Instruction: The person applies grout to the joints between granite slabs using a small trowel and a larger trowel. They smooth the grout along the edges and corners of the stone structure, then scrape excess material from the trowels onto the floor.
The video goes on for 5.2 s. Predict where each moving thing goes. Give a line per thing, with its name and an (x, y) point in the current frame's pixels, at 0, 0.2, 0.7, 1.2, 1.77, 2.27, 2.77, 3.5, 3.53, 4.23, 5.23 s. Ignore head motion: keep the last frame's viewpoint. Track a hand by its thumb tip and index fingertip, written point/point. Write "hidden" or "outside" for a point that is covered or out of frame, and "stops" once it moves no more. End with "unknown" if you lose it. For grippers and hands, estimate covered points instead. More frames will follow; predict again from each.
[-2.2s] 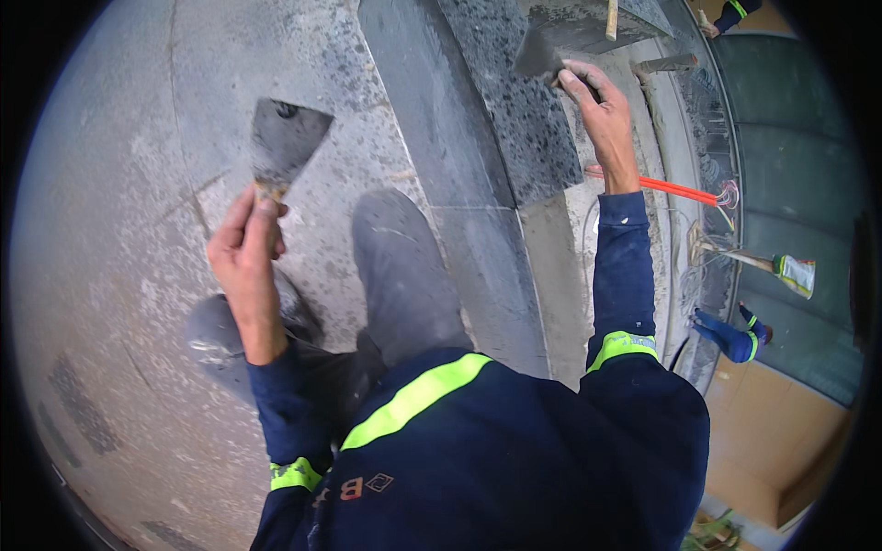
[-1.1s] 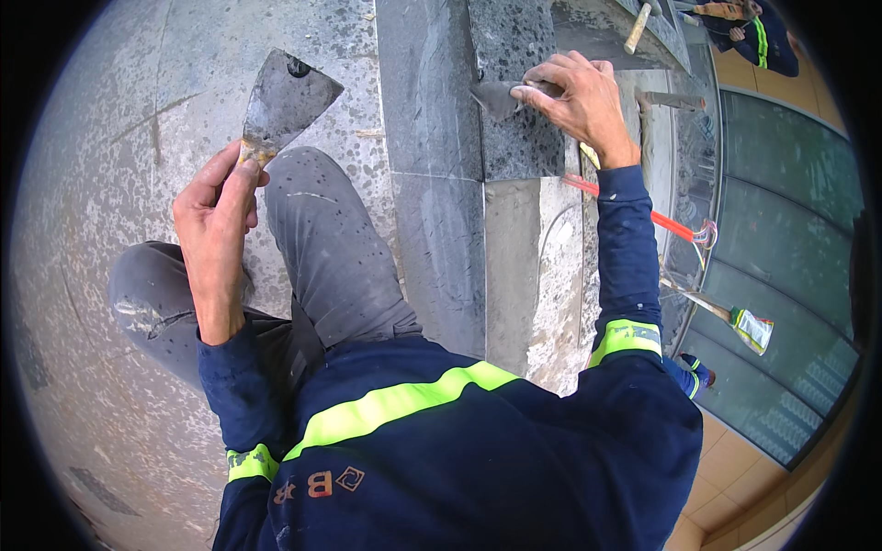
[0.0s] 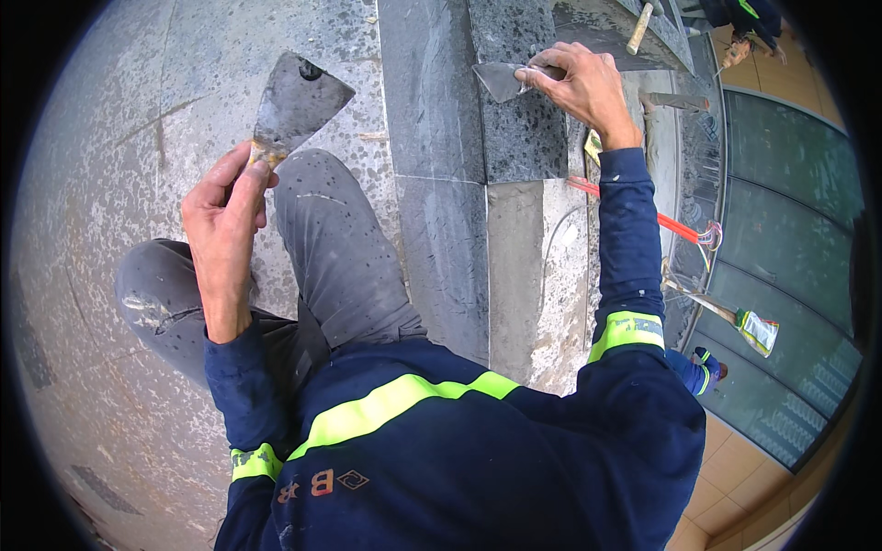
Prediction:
wide putty knife with wooden handle: (285, 123) (288, 123) (296, 124) (455, 175) (329, 107) (349, 113) (352, 121) (404, 134) (415, 134) (360, 134) (397, 93)
small putty knife with dark handle: (515, 79) (515, 79) (525, 78) (545, 150) (513, 69) (508, 60) (509, 53) (538, 105) (533, 107) (505, 36) (514, 61)
left hand: (259, 164)/(258, 141) (258, 164)/(259, 138) (271, 164)/(275, 137) (409, 191)/(426, 165) (294, 141)/(303, 113) (312, 144)/(322, 115) (315, 150)/(324, 120) (366, 148)/(380, 131) (376, 147)/(391, 132) (325, 156)/(334, 128) (362, 112)/(387, 91)
right hand: (521, 76)/(538, 63) (520, 77)/(537, 67) (530, 78)/(548, 77) (550, 152)/(549, 134) (521, 67)/(535, 53) (513, 57)/(528, 44) (513, 51)/(526, 42) (540, 95)/(539, 92) (539, 111)/(536, 104) (510, 34)/(526, 20) (519, 57)/(523, 58)

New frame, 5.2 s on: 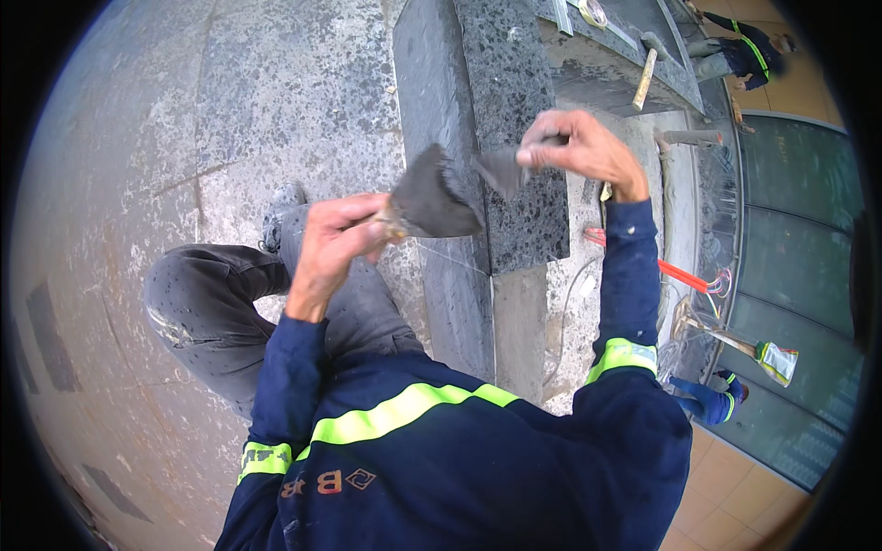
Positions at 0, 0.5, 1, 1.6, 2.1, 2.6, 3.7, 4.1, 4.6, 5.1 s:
wide putty knife with wooden handle: (411, 209) (378, 215) (379, 213) (409, 195) (391, 206) (391, 206) (393, 208) (392, 203) (387, 196) (412, 160)
small putty knife with dark handle: (515, 161) (509, 99) (511, 79) (512, 98) (501, 67) (505, 53) (503, 42) (501, 35) (506, 30) (501, 124)
left hand: (383, 229)/(403, 205) (348, 236)/(359, 209) (348, 234)/(361, 208) (378, 211)/(393, 194) (359, 226)/(368, 204) (361, 226)/(370, 204) (356, 230)/(369, 203) (357, 224)/(369, 197) (353, 218)/(365, 191) (376, 176)/(394, 151)
right hand: (519, 160)/(525, 154) (511, 97)/(529, 82) (510, 77)/(528, 69) (519, 98)/(532, 92) (501, 65)/(521, 52) (504, 51)/(522, 40) (504, 39)/(522, 29) (501, 32)/(519, 24) (507, 27)/(529, 25) (503, 119)/(507, 113)

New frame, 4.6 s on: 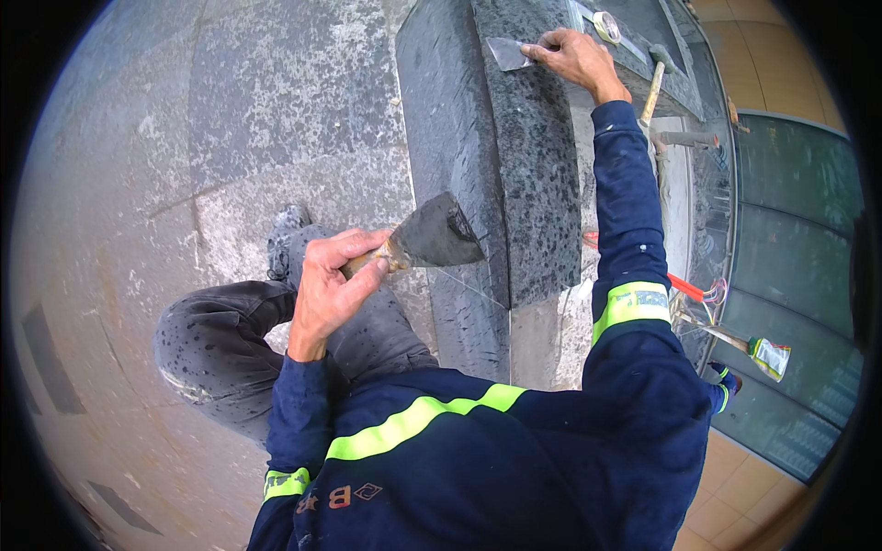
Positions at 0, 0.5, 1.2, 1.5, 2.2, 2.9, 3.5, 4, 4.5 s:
wide putty knife with wooden handle: (413, 244) (438, 206) (414, 227) (413, 226) (410, 227) (447, 266) (462, 397) (431, 293) (442, 303)
small putty knife with dark handle: (522, 52) (528, 170) (512, 28) (512, 17) (511, 4) (546, 250) (600, 276) (579, 265) (490, 309)
left hand: (380, 267)/(390, 237) (403, 224)/(419, 196) (379, 252)/(390, 225) (378, 251)/(391, 221) (376, 255)/(387, 226) (409, 288)/(428, 261) (433, 409)/(441, 386) (406, 328)/(397, 302) (427, 342)/(422, 317)
right hand: (525, 50)/(545, 47) (531, 166)/(533, 157) (512, 24)/(531, 19) (510, 13)/(527, 10) (511, 1)/(527, 3) (555, 256)/(556, 238) (600, 290)/(597, 282) (585, 292)/(594, 259) (505, 335)/(488, 315)

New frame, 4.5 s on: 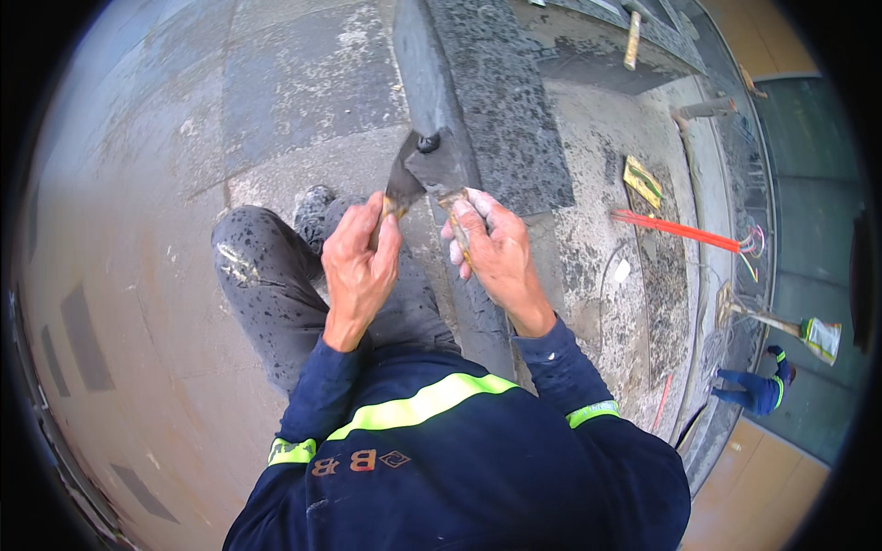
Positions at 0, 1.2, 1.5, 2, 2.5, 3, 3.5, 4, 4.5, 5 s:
wide putty knife with wooden handle: (402, 186) (386, 195) (357, 174) (378, 174) (387, 178) (371, 184) (375, 185) (380, 184) (382, 179) (408, 154)
small putty knife with dark handle: (446, 187) (506, 151) (557, 117) (496, 131) (470, 142) (504, 90) (492, 80) (491, 77) (513, 75) (482, 117)
left hand: (391, 224)/(386, 201) (362, 222)/(357, 202) (332, 206)/(332, 188) (351, 197)/(348, 182) (362, 207)/(360, 187) (346, 209)/(345, 194) (349, 210)/(347, 196) (351, 210)/(349, 197) (357, 201)/(355, 189) (390, 172)/(386, 163)
right hand: (460, 207)/(451, 201) (539, 164)/(519, 143) (556, 128)/(553, 100) (531, 143)/(508, 122) (523, 145)/(477, 137) (523, 97)/(507, 84) (512, 82)/(496, 72) (510, 81)/(494, 71) (541, 76)/(520, 67) (525, 114)/(487, 107)

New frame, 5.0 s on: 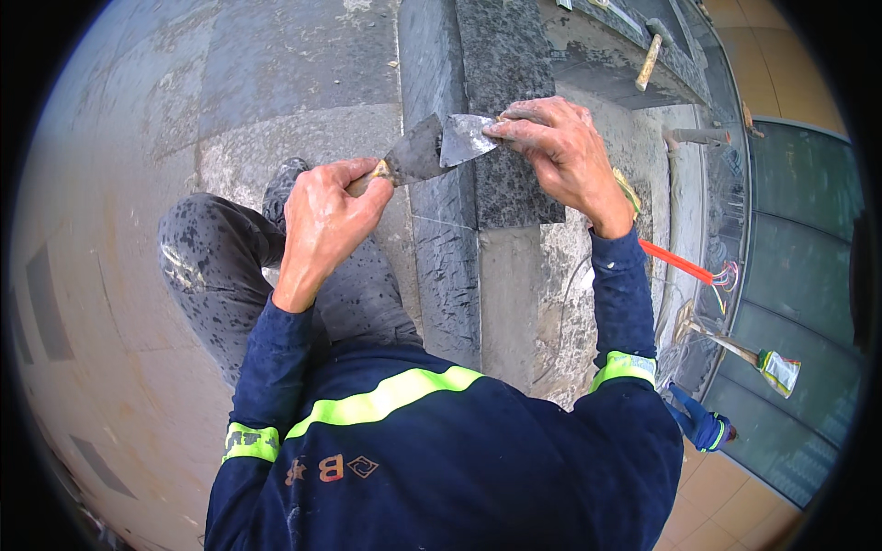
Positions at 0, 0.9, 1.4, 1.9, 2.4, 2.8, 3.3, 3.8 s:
wide putty knife with wooden handle: (400, 164) (367, 182) (369, 180) (383, 169) (403, 165) (364, 183) stops
small putty knife with dark handle: (484, 135) (497, 76) (499, 78) (532, 101) (508, 135) (504, 104) (501, 101) (524, 97)
left hand: (378, 183)/(374, 168) (344, 207)/(338, 192) (345, 205)/(338, 186) (359, 193)/(353, 176) (379, 193)/(371, 172) (337, 212)/(330, 191) (341, 212)/(333, 191) (341, 205)/(333, 185)
right hand: (530, 140)/(492, 127) (519, 84)/(499, 68) (525, 86)/(503, 70) (569, 118)/(539, 99) (549, 149)/(516, 129) (527, 112)/(505, 93) (528, 106)/(500, 93) (558, 101)/(522, 84)

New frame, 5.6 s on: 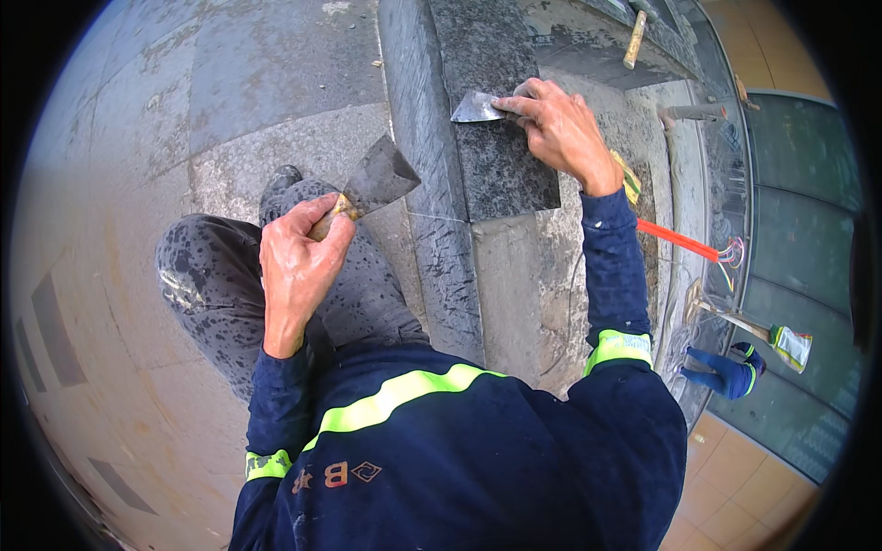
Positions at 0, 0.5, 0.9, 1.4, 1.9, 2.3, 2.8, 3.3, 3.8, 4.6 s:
wide putty knife with wooden handle: (364, 191) (380, 188) (360, 200) hidden (198, 285) (279, 421) (232, 368) (222, 357) (220, 349) (220, 348)
small putty knife with dark handle: (493, 107) (520, 124) (566, 188) (524, 461) (358, 343) (422, 240) (449, 238) (454, 248) (455, 251) (459, 268)
left hand: (339, 222)/(331, 200) (353, 210)/(354, 195) (320, 223)/(352, 190) unknown
right hand: (529, 122)/(501, 102) (551, 148)/(524, 121) (609, 236)/(587, 189) (505, 483)/(515, 451) (338, 346)/(347, 348) (411, 239)/(419, 252) (441, 237)/(448, 251) (446, 245)/(451, 260) (446, 245)/(450, 263) (449, 267)/(454, 280)

